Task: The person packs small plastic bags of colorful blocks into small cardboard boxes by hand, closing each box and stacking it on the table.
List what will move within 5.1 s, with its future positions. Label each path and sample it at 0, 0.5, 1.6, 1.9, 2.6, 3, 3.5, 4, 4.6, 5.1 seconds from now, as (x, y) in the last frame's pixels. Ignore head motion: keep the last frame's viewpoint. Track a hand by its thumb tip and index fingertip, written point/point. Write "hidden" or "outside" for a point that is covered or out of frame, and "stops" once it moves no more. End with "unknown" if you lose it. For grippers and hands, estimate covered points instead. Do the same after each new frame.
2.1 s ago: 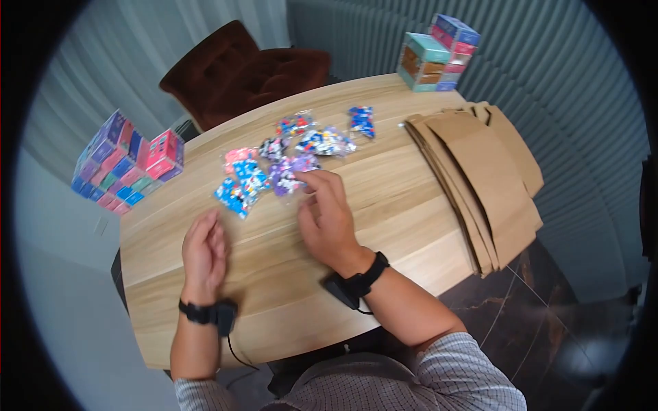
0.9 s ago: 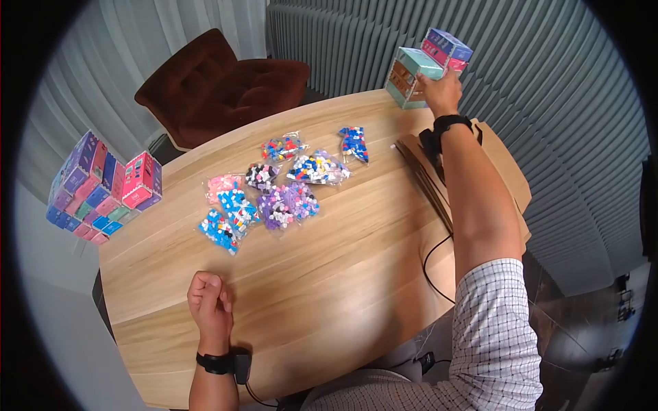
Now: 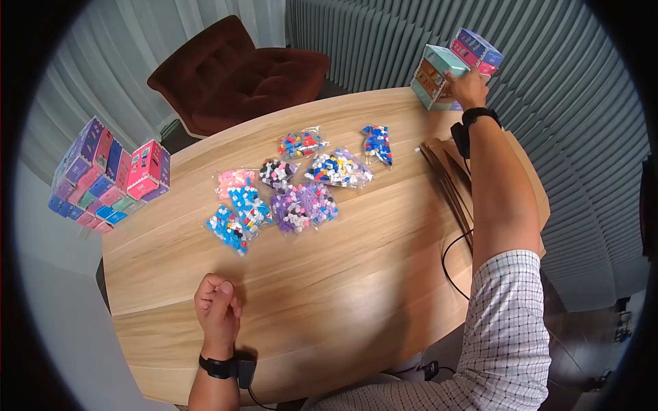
mint green cardboard box: (445, 62) (445, 60) (220, 307) (227, 307) (231, 325) (244, 333) (242, 301) (228, 286) (213, 265) (229, 284)
bag of dark purple blocks: (291, 209) (291, 209) (291, 209) (291, 209) (291, 209) (291, 209) (291, 209) (290, 207) (315, 224) (282, 249)
left hand: (224, 283)/(226, 288) (226, 283)/(227, 288) (190, 284)/(205, 249) (195, 275)/(216, 258) (192, 278)/(231, 262) (203, 280)/(248, 271) (200, 267)/(244, 259) (189, 265)/(233, 255) (183, 263)/(224, 248) (193, 265)/(232, 251)
right hand: (445, 72)/(468, 70) (445, 72)/(467, 70) (265, 309)/(259, 260) (277, 294)/(263, 266) (274, 300)/(272, 288) (274, 306)/(273, 295) (301, 244)/(294, 220) (305, 232)/(294, 216) (347, 247)/(332, 231) (306, 252)/(298, 242)

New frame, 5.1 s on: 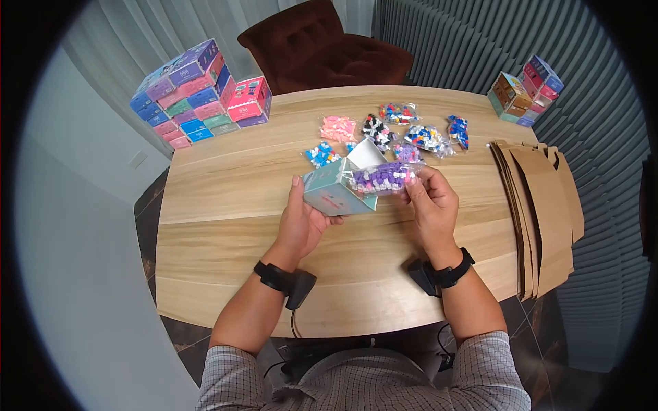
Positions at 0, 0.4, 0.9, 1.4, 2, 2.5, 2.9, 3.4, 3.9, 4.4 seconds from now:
mint green cardboard box: (338, 188) (342, 194) (341, 188) (341, 187) (341, 188) (341, 187) (344, 184) (334, 190) (280, 101) (253, 80)
bag of dark purple blocks: (382, 179) (369, 192) (356, 191) hidden hidden hidden hidden hidden hidden hidden
left hand: (294, 176)/(331, 175) (299, 178)/(335, 180) (292, 176)/(335, 178) (291, 176)/(336, 179) (290, 178)/(336, 177) (290, 178)/(337, 179) (311, 184)/(332, 176) (305, 179)/(315, 164) (271, 177)/(296, 172) (290, 175)/(309, 184)
right hand: (409, 179)/(402, 171) (384, 196)/(383, 187) (399, 187)/(405, 163) (379, 199)/(379, 186) (368, 212)/(367, 194) (370, 208)/(370, 189) (376, 200)/(384, 166) (354, 225)/(358, 166) (286, 131)/(314, 85) (242, 93)/(281, 70)

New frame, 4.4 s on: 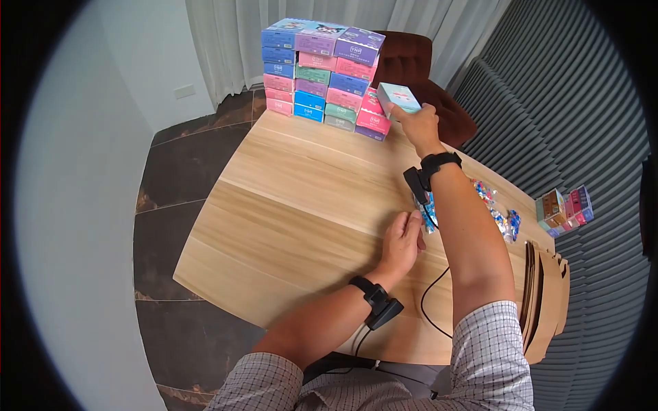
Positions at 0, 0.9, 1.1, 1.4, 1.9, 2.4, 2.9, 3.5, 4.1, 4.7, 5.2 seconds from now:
mint green cardboard box: (398, 100) (383, 96) stops
brown printed cardboard box: (553, 207) (553, 207) (553, 207) (553, 207) (559, 207) (557, 206) (556, 204) (479, 216) (445, 239) (446, 241) (451, 238)
left hand: (416, 211)/(422, 224) (416, 213)/(419, 227) (417, 214)/(418, 229) (418, 215)/(417, 231) (417, 218)/(415, 232) (415, 219)/(414, 233) (418, 220)/(416, 232) (417, 217)/(411, 195) (425, 218)/(424, 198) (419, 215)/(430, 217) (415, 212)/(426, 215)
right hand: (389, 106)/(423, 107) (434, 118)/(450, 102) (496, 129)/(510, 119) (546, 186)/(555, 187) (553, 216)/(565, 223) (552, 212)/(564, 216) (554, 209)/(561, 213) (509, 225)/(485, 224) (468, 259)/(469, 233) (475, 258)/(483, 235) (473, 273)/(477, 268)

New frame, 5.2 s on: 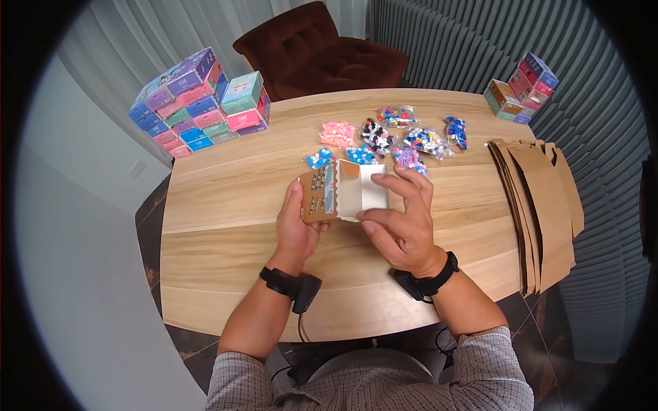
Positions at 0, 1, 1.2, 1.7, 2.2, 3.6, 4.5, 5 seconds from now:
brown printed cardboard box: (333, 192) (341, 204) (337, 199) (330, 194) (328, 191) (326, 193) (341, 205) (342, 204)
bag of lilac, pink and blue blocks: (409, 159) (409, 159) (409, 159) (408, 163) (410, 153) (322, 200) (354, 211) hidden
right hand: (366, 223)/(364, 216) (349, 242)/(363, 174) (379, 205)/(394, 157) (406, 180)/(419, 158) (422, 169)/(424, 151) (362, 244)/(383, 164) (361, 239)/(375, 169) (357, 236)/(372, 165)

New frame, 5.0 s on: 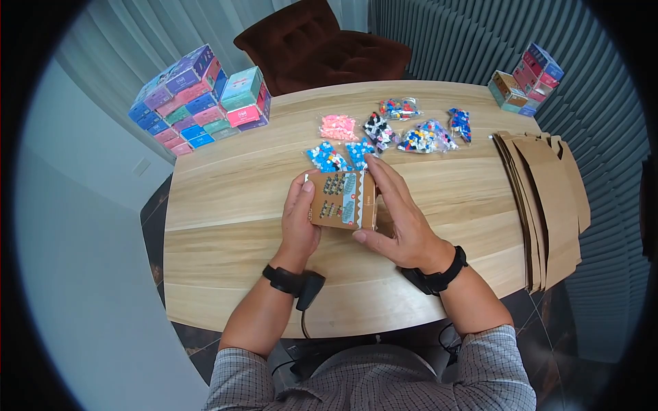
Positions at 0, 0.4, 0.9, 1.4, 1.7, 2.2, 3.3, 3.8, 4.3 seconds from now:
brown printed cardboard box: (341, 199) (342, 197) (338, 191) (339, 190) (339, 190) (335, 192) (269, 80) (242, 73) (235, 79)
left hand: (304, 180)/(315, 168) (303, 180)/(314, 169) (296, 181)/(312, 170) (297, 181)/(313, 170) (297, 180)/(313, 170) (291, 181)/(313, 169) (278, 177)/(312, 187) (282, 176)/(311, 202) (282, 176)/(309, 203)
right hand: (358, 232)/(372, 159) (358, 223)/(374, 158) (350, 225)/(374, 158) (355, 217)/(370, 160) (355, 217)/(370, 161) (352, 225)/(364, 163) (271, 94)/(289, 64) (234, 90)/(256, 60) (240, 89)/(246, 69)

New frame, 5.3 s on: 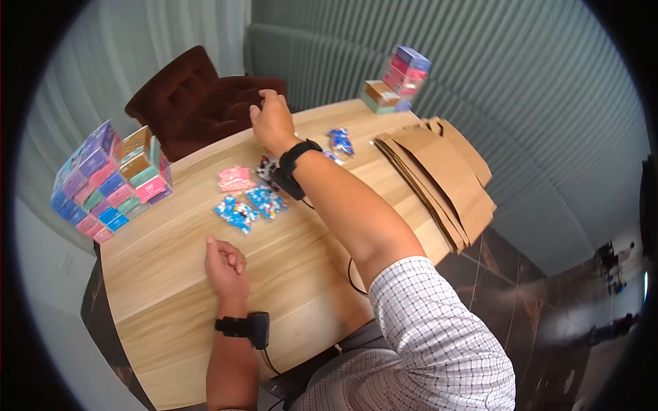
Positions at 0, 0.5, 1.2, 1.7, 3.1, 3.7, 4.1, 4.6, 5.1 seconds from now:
brown printed cardboard box: (381, 94) (381, 94) (381, 94) (376, 91) (268, 209) (265, 244) (254, 240) (251, 241) (253, 250)
left hand: (203, 236)/(226, 255) (207, 235)/(224, 253) (210, 237)/(227, 253) (216, 239)/(229, 259) (221, 240)/(217, 220) (221, 240)/(235, 227) (205, 239)/(226, 226) (191, 240)/(225, 225) (189, 239)/(230, 225)
right hand: (251, 107)/(259, 92) (283, 151)/(289, 137) (288, 134)/(285, 122) (377, 98)/(385, 93) (295, 230)/(286, 178) (285, 249)/(279, 216) (285, 254)/(280, 222) (276, 216)/(273, 207) (278, 221)/(274, 196)

